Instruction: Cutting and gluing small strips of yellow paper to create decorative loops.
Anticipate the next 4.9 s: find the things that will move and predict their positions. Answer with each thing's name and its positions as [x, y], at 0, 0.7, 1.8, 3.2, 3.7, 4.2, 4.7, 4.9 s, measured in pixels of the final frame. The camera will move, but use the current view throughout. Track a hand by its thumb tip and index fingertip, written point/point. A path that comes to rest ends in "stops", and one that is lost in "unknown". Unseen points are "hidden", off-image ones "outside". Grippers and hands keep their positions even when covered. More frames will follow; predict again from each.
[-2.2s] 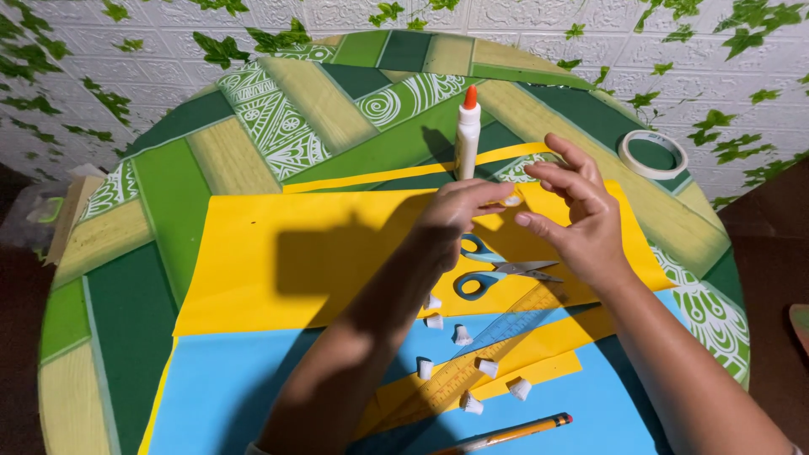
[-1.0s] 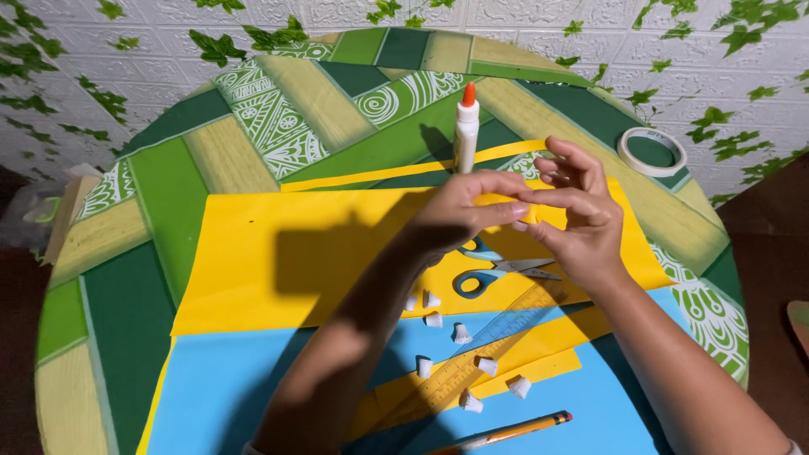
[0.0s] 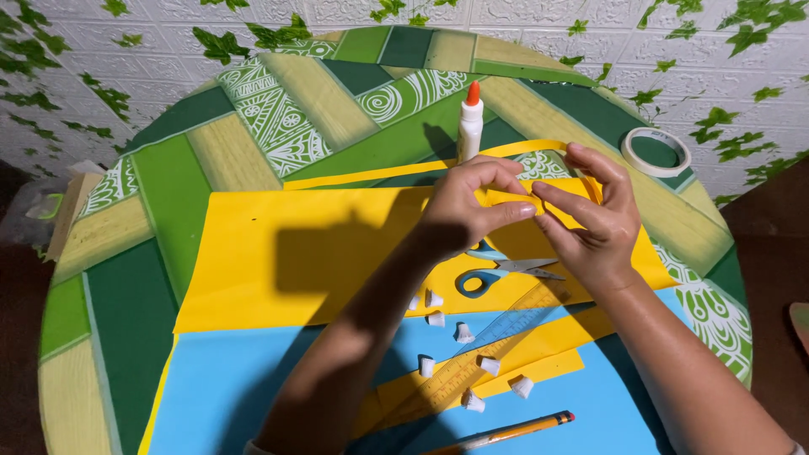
small looped yellow paper piece: [535, 205] [535, 212] [533, 201] [541, 199] [533, 198] [536, 202] [543, 183] [540, 201]
left hand: [529, 209]/[523, 197] [532, 202]/[541, 199] [520, 193]/[517, 188] [536, 195]/[537, 184] [525, 188]/[522, 192] [533, 194]/[531, 204] [501, 177]/[497, 184] [480, 179]/[483, 174]
right hand: [527, 204]/[539, 185] [522, 216]/[535, 189] [524, 202]/[537, 186] [531, 196]/[540, 203] [529, 203]/[538, 208] [522, 207]/[551, 198] [534, 192]/[554, 173] [543, 211]/[552, 197]

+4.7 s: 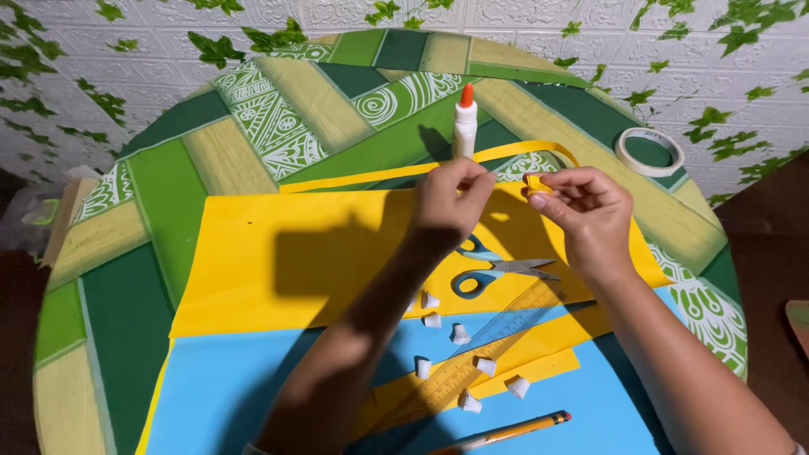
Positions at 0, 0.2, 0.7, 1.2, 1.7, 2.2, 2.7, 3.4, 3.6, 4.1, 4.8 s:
white glue bottle with orange tip: [464, 130] [464, 130] [462, 120] [494, 123] [467, 132] [480, 136] [481, 135] [487, 140] [487, 141] [489, 142] [482, 134]
small looped yellow paper piece: [536, 185] [534, 202] [547, 231] [548, 222] [550, 244] [551, 236] [548, 236] [545, 234] stops
left hand: [495, 179]/[491, 186] [474, 181]/[477, 176] [476, 148]/[485, 126] [484, 154]/[485, 114] [496, 156]/[487, 148] [513, 169]/[497, 149] [515, 174]/[501, 147] [515, 192]/[507, 154] [516, 193]/[508, 154] [517, 196]/[507, 156] [514, 185]/[498, 149]
right hand: [527, 193]/[547, 174] [537, 212]/[546, 198] [558, 232]/[548, 218] [562, 221]/[549, 211] [557, 257]/[556, 234] [565, 237]/[550, 222] [563, 236]/[542, 220] [559, 236]/[542, 222] [559, 236]/[540, 223] [559, 234]/[538, 224] [556, 242]/[536, 227]

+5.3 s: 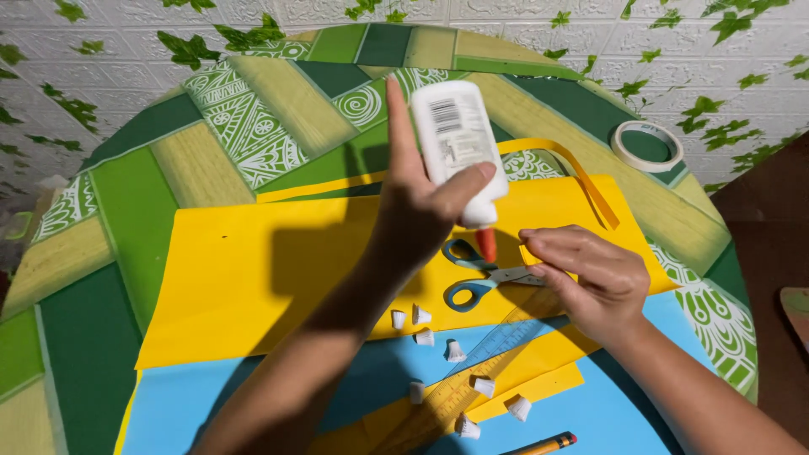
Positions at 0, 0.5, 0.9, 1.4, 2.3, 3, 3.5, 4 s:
white glue bottle with orange tip: [460, 155] [499, 190] [463, 153] [491, 157] [494, 155] [495, 184] stops
small looped yellow paper piece: [531, 254] [548, 245] [564, 217] [570, 203] [564, 204] [568, 207] [550, 249] [546, 253]
left hand: [486, 173]/[394, 77] [506, 231]/[511, 231] [411, 167]/[475, 108] [494, 188]/[494, 179] [498, 178]/[501, 172] [525, 197]/[527, 201] [543, 260]/[532, 253] [539, 258]/[525, 256]
right hand: [534, 271]/[534, 250] [547, 259]/[560, 256] [560, 232]/[576, 226] [566, 214]/[583, 206] [557, 215]/[576, 206] [562, 218]/[581, 213] [542, 255]/[557, 256] [540, 254]/[551, 262]

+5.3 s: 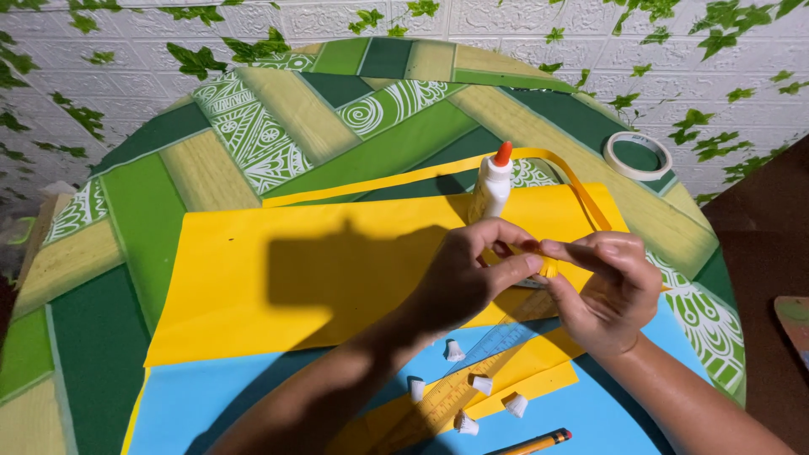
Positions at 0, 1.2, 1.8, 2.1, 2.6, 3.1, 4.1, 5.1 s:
small looped yellow paper piece: [545, 265] [537, 262] [533, 260] [534, 250] [528, 241] [525, 244] stops
left hand: [537, 260]/[535, 250] [538, 263]/[534, 254] [528, 261]/[529, 254] [525, 245]/[531, 245] [521, 239]/[523, 242] [521, 245]/[519, 242] [515, 249]/[511, 246] [520, 244]/[510, 244]
right hand: [549, 274]/[602, 255] [535, 272]/[574, 240] [527, 266]/[543, 270] [534, 261]/[542, 257] [535, 255]/[537, 248] [532, 257]/[532, 244] [529, 259]/[522, 253] [531, 261]/[541, 240]

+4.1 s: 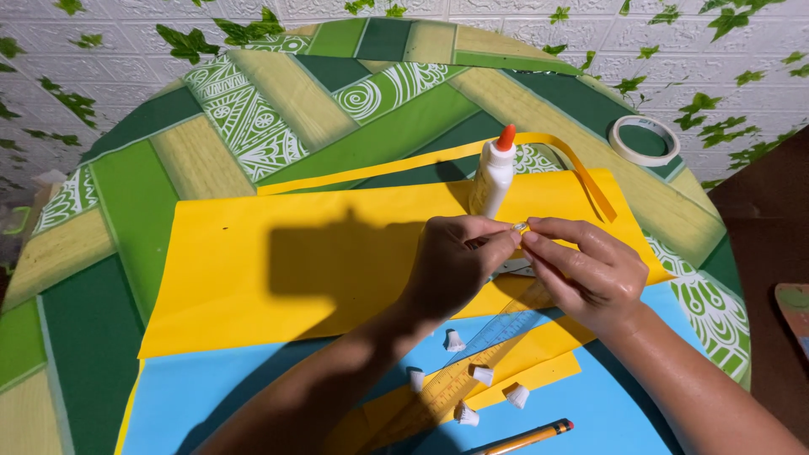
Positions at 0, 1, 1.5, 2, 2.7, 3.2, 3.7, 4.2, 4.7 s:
white glue bottle with orange tip: [493, 174] [493, 174] [493, 174] [493, 174] [493, 174] [493, 174] [493, 174] [467, 164] [472, 110]
small looped yellow paper piece: [522, 233] [524, 235] [521, 238] [522, 241] [521, 256] [521, 256] [572, 193] [569, 198] [557, 206]
left hand: [517, 238]/[513, 235] [523, 233]/[512, 233] [514, 234]/[509, 231] [512, 237]/[510, 231] [507, 247]/[517, 245] [507, 250]/[515, 248] [517, 225]/[535, 207] [449, 161]/[452, 150] [507, 129]/[474, 89]
right hand: [532, 249]/[524, 242] [534, 250]/[545, 229] [530, 244]/[545, 218] [533, 242]/[536, 224] [519, 271]/[532, 252] [517, 270]/[530, 258] [572, 208]/[585, 195] [570, 211]/[583, 204] [559, 218]/[574, 207]

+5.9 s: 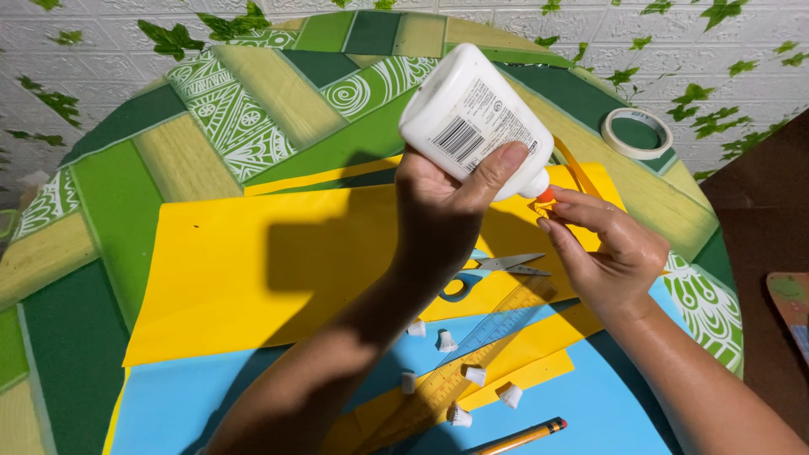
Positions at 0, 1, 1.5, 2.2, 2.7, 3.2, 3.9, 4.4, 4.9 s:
white glue bottle with orange tip: [478, 126] [476, 124] [482, 108] [498, 143] [494, 165] [487, 159] [495, 159] [476, 162] [476, 174]
small looped yellow paper piece: [544, 207] [547, 208] [549, 199] [553, 198] [557, 196] [554, 196] [551, 196] [551, 196] [549, 217]
left hand: [518, 152]/[504, 134] [518, 151]/[501, 126] [483, 135]/[468, 87] [481, 166]/[492, 171] [492, 186]/[502, 182] [496, 196]/[509, 173] [500, 203]/[508, 189] [494, 200]/[503, 186] [523, 232]/[527, 232]
right hand: [544, 220]/[558, 215] [545, 222]/[561, 218] [551, 214]/[563, 209] [555, 211]/[569, 200] [560, 210]/[576, 196] [556, 212]/[573, 196] [554, 210]/[572, 194] [555, 211]/[573, 195] [550, 235]/[588, 231]

